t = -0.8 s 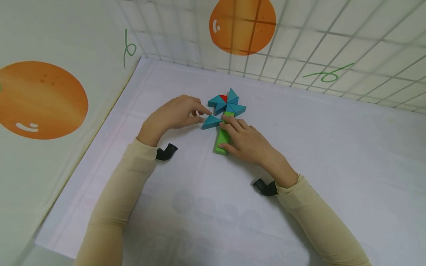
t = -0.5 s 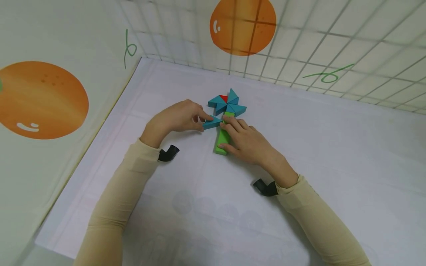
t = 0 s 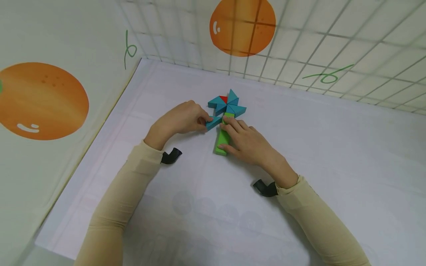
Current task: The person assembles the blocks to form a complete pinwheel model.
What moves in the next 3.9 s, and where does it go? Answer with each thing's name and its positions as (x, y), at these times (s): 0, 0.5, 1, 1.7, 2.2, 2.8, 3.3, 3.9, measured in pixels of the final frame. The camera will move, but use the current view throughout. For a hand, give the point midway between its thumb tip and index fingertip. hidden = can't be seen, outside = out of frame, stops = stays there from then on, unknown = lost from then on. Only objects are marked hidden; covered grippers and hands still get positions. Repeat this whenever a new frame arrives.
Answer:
blue triangular block: (214, 123) (215, 121) (217, 120) (220, 119) (221, 117) stops
left hand: (208, 127) (209, 125) (212, 127) (216, 126) (218, 124) (220, 121) stops

